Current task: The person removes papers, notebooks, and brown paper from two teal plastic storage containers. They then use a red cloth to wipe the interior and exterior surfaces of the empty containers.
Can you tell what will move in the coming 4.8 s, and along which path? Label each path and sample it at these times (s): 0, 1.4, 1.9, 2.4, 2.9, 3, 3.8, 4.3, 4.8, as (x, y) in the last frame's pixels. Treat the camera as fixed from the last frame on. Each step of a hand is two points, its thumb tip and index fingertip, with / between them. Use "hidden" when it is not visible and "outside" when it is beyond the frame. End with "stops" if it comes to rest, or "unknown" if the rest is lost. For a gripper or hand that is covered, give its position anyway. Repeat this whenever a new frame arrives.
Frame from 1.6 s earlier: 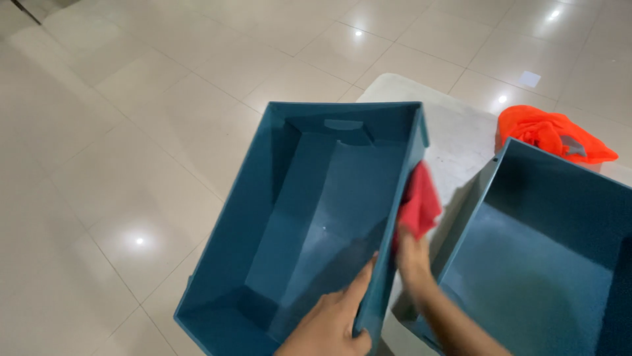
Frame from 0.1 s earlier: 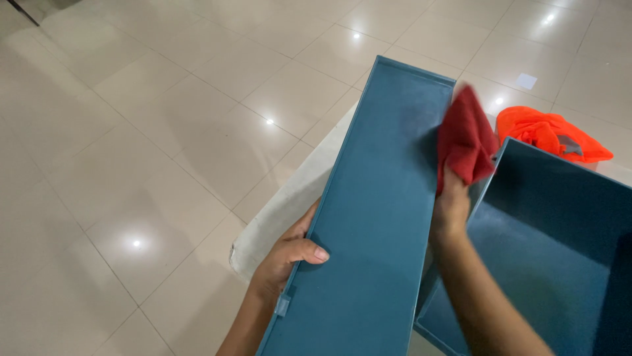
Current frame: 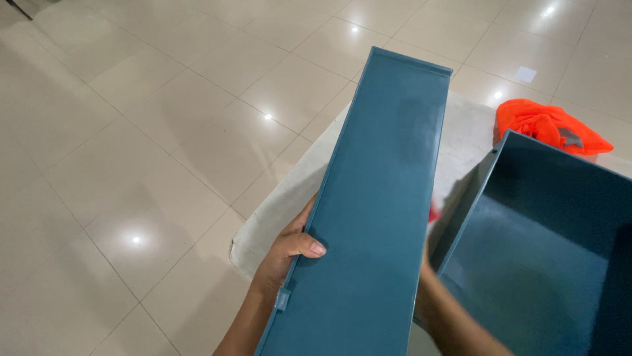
teal plastic storage container: (367, 208) (347, 210) (349, 200) (340, 193) (340, 205) (340, 202) (342, 195) (346, 172) (343, 184)
red cloth: (433, 213) (377, 215) (364, 246) (411, 254) (403, 300) (404, 296) (416, 273) (428, 235) (466, 145)
left hand: (322, 250)/(331, 184) (288, 231)/(273, 205) (329, 245)/(316, 203) (338, 251)/(337, 216) (339, 267)/(337, 231) (321, 254)/(318, 228) (255, 239)/(221, 214) (320, 285)/(318, 272) (301, 311)/(261, 260)
right hand: (406, 214)/(396, 215) (372, 249)/(378, 201) (375, 279)/(371, 231) (401, 266)/(410, 253) (400, 284)/(395, 286) (398, 288)/(393, 292) (401, 272)/(401, 274) (435, 248)/(438, 235) (457, 166)/(449, 164)

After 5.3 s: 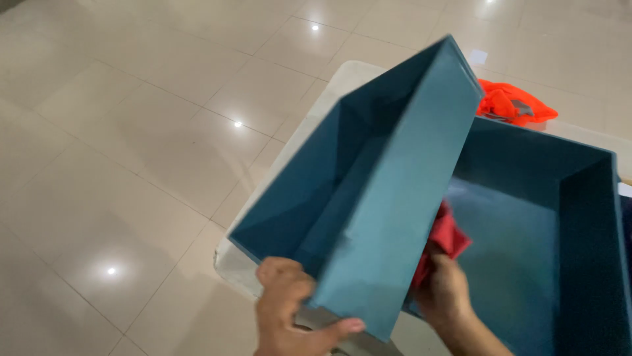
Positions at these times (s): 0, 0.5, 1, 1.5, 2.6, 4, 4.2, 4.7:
teal plastic storage container: (360, 193) (344, 192) (352, 190) stops
red cloth: (442, 237) (483, 316) (449, 351) (464, 275) (515, 322) (504, 199) (447, 244) (452, 187)
left hand: (355, 318)/(315, 290) (399, 309)/(385, 306) (407, 310)/(392, 283) (422, 272)/(399, 226) (463, 295)/(449, 268) (441, 329)/(432, 273) (435, 329)/(434, 273) (438, 340)/(439, 279)
right hand: (425, 251)/(413, 241) (507, 337)/(498, 317) outside/(461, 329) (484, 300)/(472, 280) (547, 340)/(528, 308) (513, 219)/(516, 208) (455, 252)/(441, 238) (448, 196)/(439, 185)

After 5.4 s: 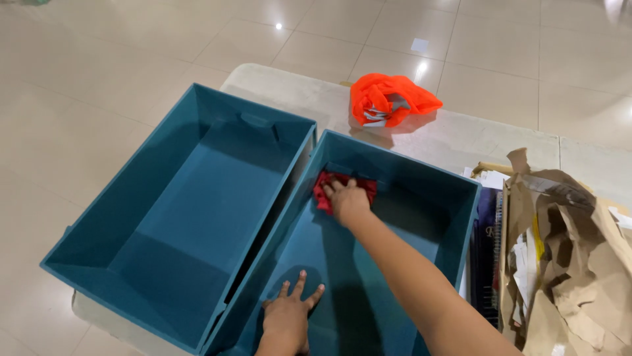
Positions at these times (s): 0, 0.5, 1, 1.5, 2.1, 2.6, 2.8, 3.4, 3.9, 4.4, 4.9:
teal plastic storage container: (355, 259) (355, 259) (355, 259) (355, 259) (355, 259) (355, 259) (355, 259) (351, 269) (376, 291) (357, 248) (363, 263)
red cloth: (341, 190) (357, 223) outside (331, 281) outside (423, 333) outside (542, 311) (511, 348) outside outside
left hand: (306, 355)/(324, 288) (314, 345)/(325, 282) (334, 296)/(331, 278) (301, 321)/(298, 306) (303, 329)/(280, 295) (310, 342)/(294, 308) (333, 340)/(325, 312) outside outside outside/(424, 342) (259, 300)/(225, 273)
right hand: (340, 206)/(324, 183) (376, 242)/(351, 216) (360, 355)/(342, 350) (352, 301)/(332, 296) (404, 336)/(412, 333) outside outside (546, 334)/(539, 308) (449, 351)/(435, 344) outside/(559, 347) outside

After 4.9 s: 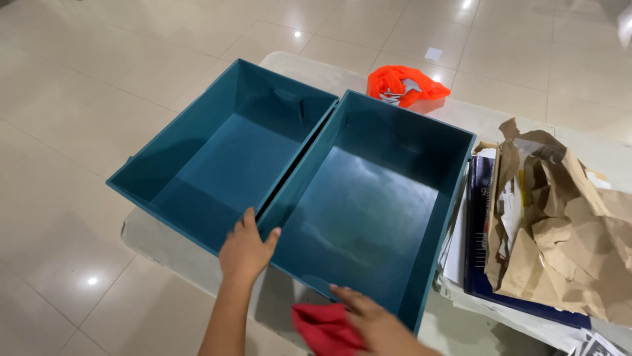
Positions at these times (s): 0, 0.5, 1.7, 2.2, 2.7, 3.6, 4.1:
red cloth: (326, 328) (317, 330) (350, 266) (352, 262) (350, 265) (349, 288) (350, 297)
left hand: (277, 230)/(250, 206) (281, 222)/(265, 209) stops
right hand: (343, 346)/(342, 309) (344, 329)/(344, 323) (376, 285)/(363, 257) (375, 281)/(363, 253) (373, 283)/(361, 259) (369, 296)/(356, 279) (373, 304)/(361, 292)

